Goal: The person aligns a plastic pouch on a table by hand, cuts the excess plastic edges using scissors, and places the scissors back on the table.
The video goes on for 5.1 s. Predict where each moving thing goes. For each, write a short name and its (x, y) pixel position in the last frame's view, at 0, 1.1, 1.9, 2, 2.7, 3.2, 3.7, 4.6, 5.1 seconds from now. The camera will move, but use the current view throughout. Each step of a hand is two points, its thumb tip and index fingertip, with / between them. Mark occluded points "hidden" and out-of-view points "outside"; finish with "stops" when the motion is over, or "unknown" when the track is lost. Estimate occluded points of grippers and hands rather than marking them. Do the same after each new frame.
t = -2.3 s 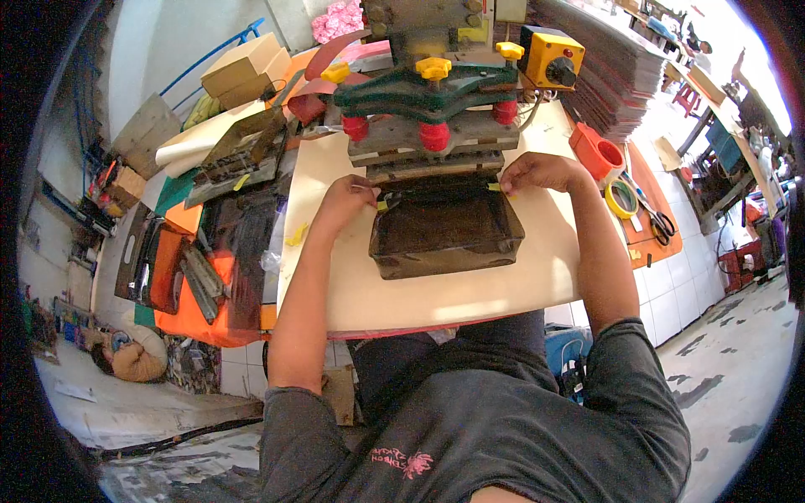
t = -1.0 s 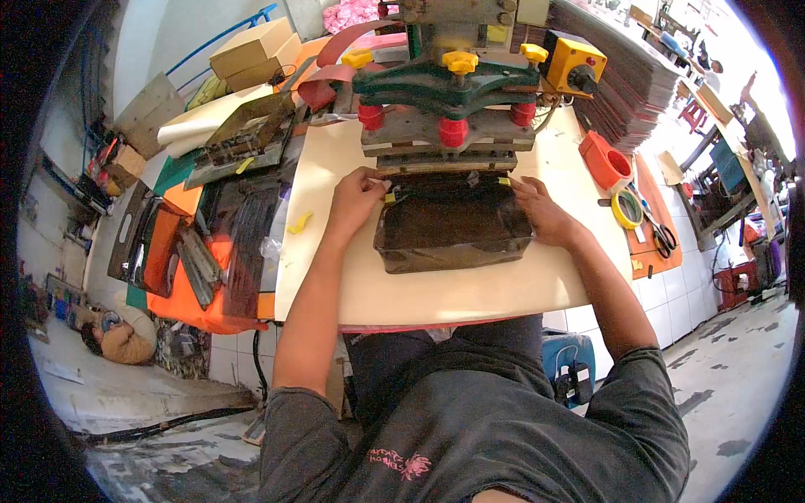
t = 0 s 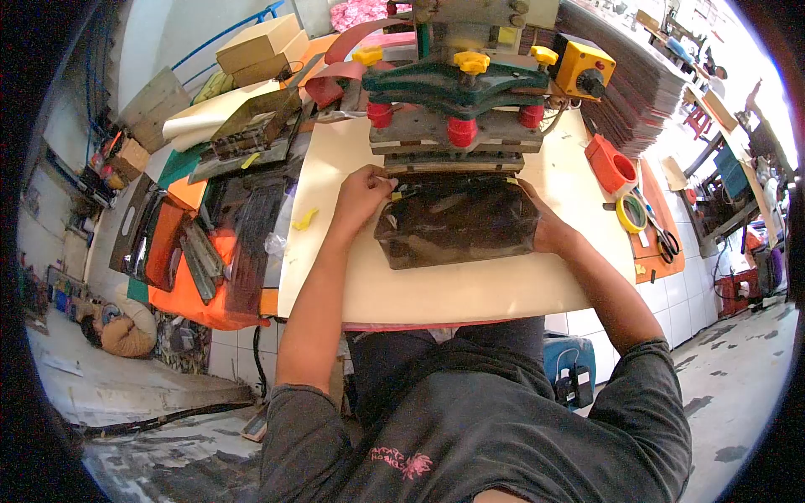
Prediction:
right hand: (497, 239)/(481, 209) (475, 247)/(462, 212) (471, 246)/(461, 215) (470, 243)/(460, 213) (471, 244)/(459, 217) (464, 245)/(451, 218) (469, 246)/(457, 220) (456, 242)/(437, 207) (453, 240)/(438, 207)

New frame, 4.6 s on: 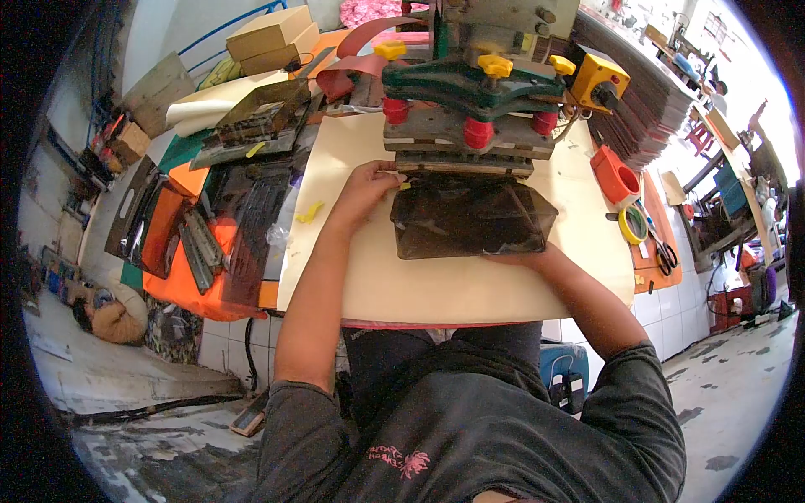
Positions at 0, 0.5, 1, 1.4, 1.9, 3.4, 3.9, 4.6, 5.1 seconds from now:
right hand: (465, 243)/(448, 208) (460, 242)/(448, 208) (460, 236)/(447, 201) (458, 228)/(445, 194) (465, 236)/(454, 200) (457, 226)/(448, 192) (464, 223)/(458, 188) (457, 222)/(446, 190) (453, 226)/(444, 186)

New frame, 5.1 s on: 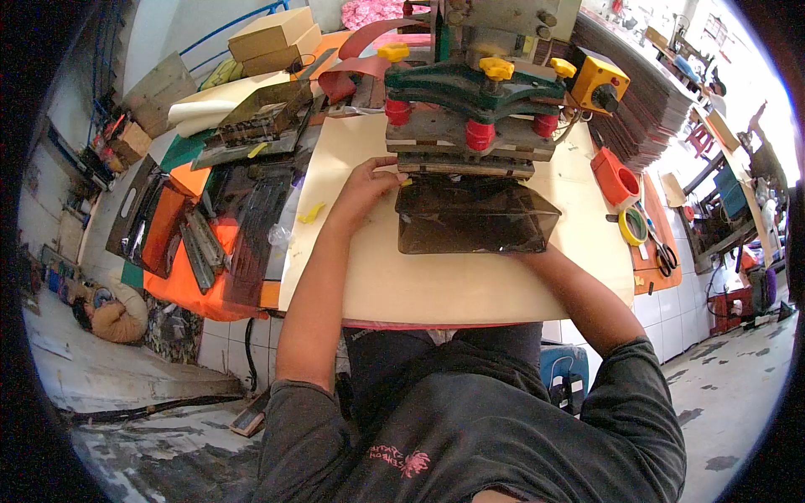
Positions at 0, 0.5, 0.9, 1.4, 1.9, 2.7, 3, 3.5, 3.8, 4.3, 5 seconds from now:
smoky translucent plastic zipper pouch: (475, 213) (475, 211) (474, 212) (476, 211) (479, 212) (476, 215) (478, 218) (489, 223) (497, 233) (492, 251) (482, 253)
left hand: (402, 176)/(397, 161) (400, 177)/(395, 158) (397, 177)/(395, 158) (396, 179)/(396, 159) (396, 179)/(395, 160) (404, 182)/(397, 169) (412, 187)/(398, 177) (423, 201)/(401, 198) (429, 212)/(406, 207) (421, 230)/(403, 223) (416, 238)/(399, 227)
right hand: (454, 227)/(446, 188) (451, 226)/(441, 189) (450, 220)/(443, 182) (453, 220)/(444, 186) (460, 217)/(453, 184) (458, 216)/(454, 187) (458, 218)/(450, 188) (491, 222)/(487, 194) (503, 241)/(501, 208) (509, 288)/(502, 255) (566, 236)/(560, 219)

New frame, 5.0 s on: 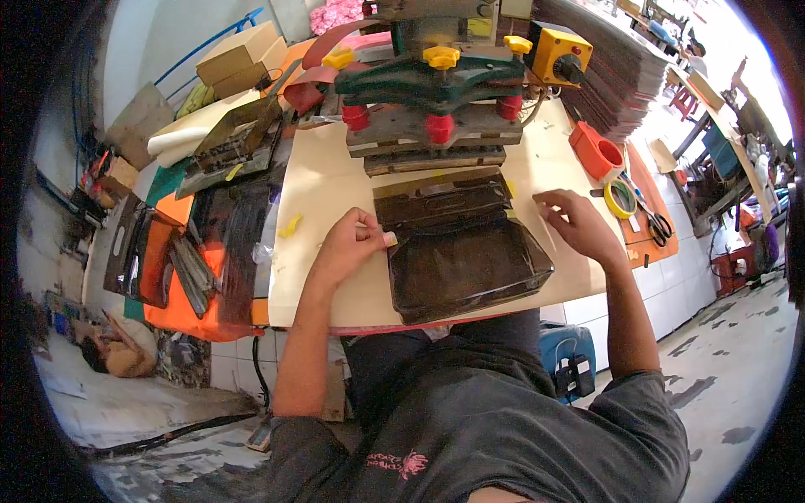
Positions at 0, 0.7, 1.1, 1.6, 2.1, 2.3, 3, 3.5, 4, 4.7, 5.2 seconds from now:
smoky translucent plastic zipper pouch: (460, 245) (458, 246) (463, 247) (464, 251) (464, 250) (463, 250) (458, 243) (457, 236) (451, 223) (436, 215) (439, 224)
left hand: (391, 238)/(374, 230) (390, 227)/(372, 212) (397, 237)/(373, 214) (399, 240)/(391, 245) (392, 230)/(386, 243) (388, 232)/(381, 245) (354, 239)/(349, 252) (351, 233)/(345, 250) (344, 220)/(338, 232) (334, 210)/(333, 211) (338, 222)/(329, 209)
right hand: (546, 218)/(538, 200) (506, 190)/(513, 183) (516, 191)/(513, 178) (522, 189)/(516, 185) (525, 176)/(524, 184) (532, 172)/(530, 180) (572, 155)/(568, 165) (577, 143)/(568, 154) (581, 149)/(573, 155) (557, 158)/(552, 164) (555, 165)/(552, 169)

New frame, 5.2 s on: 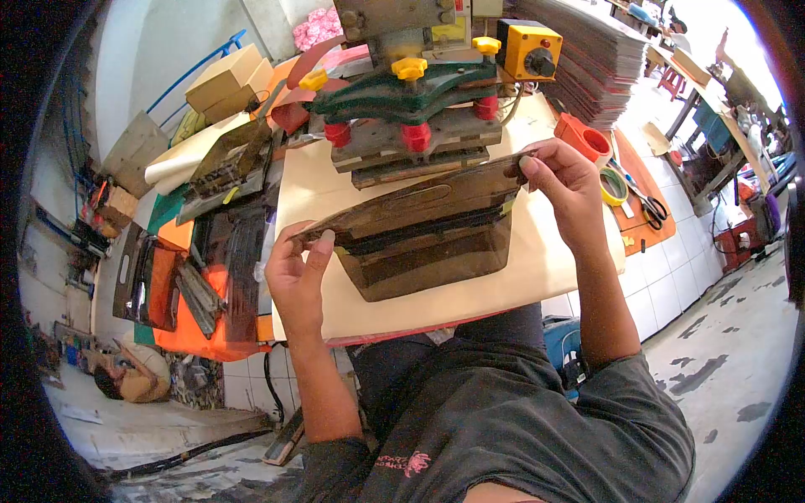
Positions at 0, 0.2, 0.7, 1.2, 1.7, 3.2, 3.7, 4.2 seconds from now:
smoky translucent plastic zipper pouch: (421, 230) (419, 233) (420, 228) (417, 238) (416, 232) (420, 273) (421, 282) (443, 305)
left hand: (326, 236)/(318, 225) (334, 240)/(319, 221) (333, 213)/(329, 204) (326, 214)/(325, 198) (313, 217)/(305, 197) (295, 277)/(290, 255) (293, 280)/(283, 265) (331, 321)/(307, 316)
right hand: (530, 160)/(529, 165) (524, 171)/(519, 161) (526, 161)/(524, 167) (523, 162)/(511, 175) (521, 169)/(509, 174) (525, 195)/(517, 209) (512, 223)/(520, 204) (538, 250)/(545, 246)

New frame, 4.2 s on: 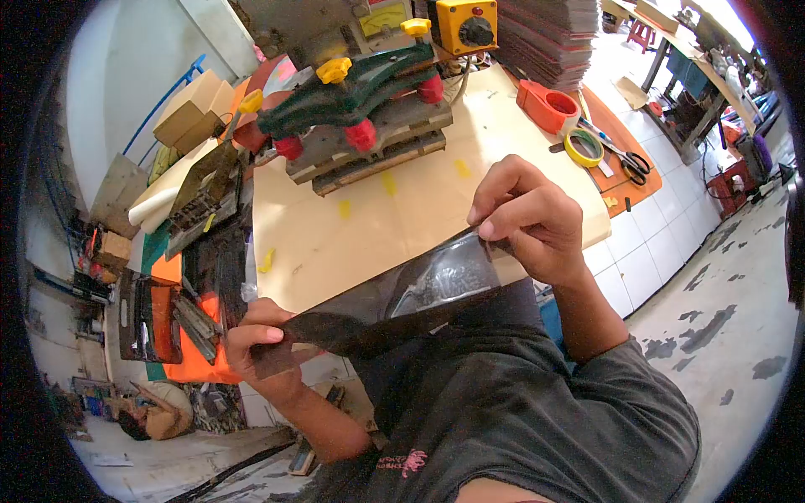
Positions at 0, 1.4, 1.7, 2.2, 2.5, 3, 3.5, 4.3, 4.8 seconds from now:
smoky translucent plastic zipper pouch: (392, 306) (387, 312) (386, 314) (394, 300) (407, 296) (417, 317) (385, 312) (351, 290) (356, 284)
black-handled scissors: (623, 158) (623, 158) (623, 158) (623, 158) (623, 158) (623, 158) (623, 158) (630, 159) (661, 146)
left hand: (296, 334)/(275, 332) (290, 332)/(275, 334) (289, 330)/(278, 332) (275, 314)/(258, 304) (285, 271)/(246, 246) (372, 277)/(366, 266) (315, 259)/(312, 258) (314, 229)/(315, 225) (315, 217)/(318, 224)
right hand: (485, 234)/(490, 229) (486, 246)/(466, 253) (485, 242)/(490, 248) (463, 210)/(461, 211) (408, 227)/(410, 224) (511, 171)/(505, 169) (633, 161)/(631, 152) (650, 175)/(645, 155) (672, 176)/(667, 142)

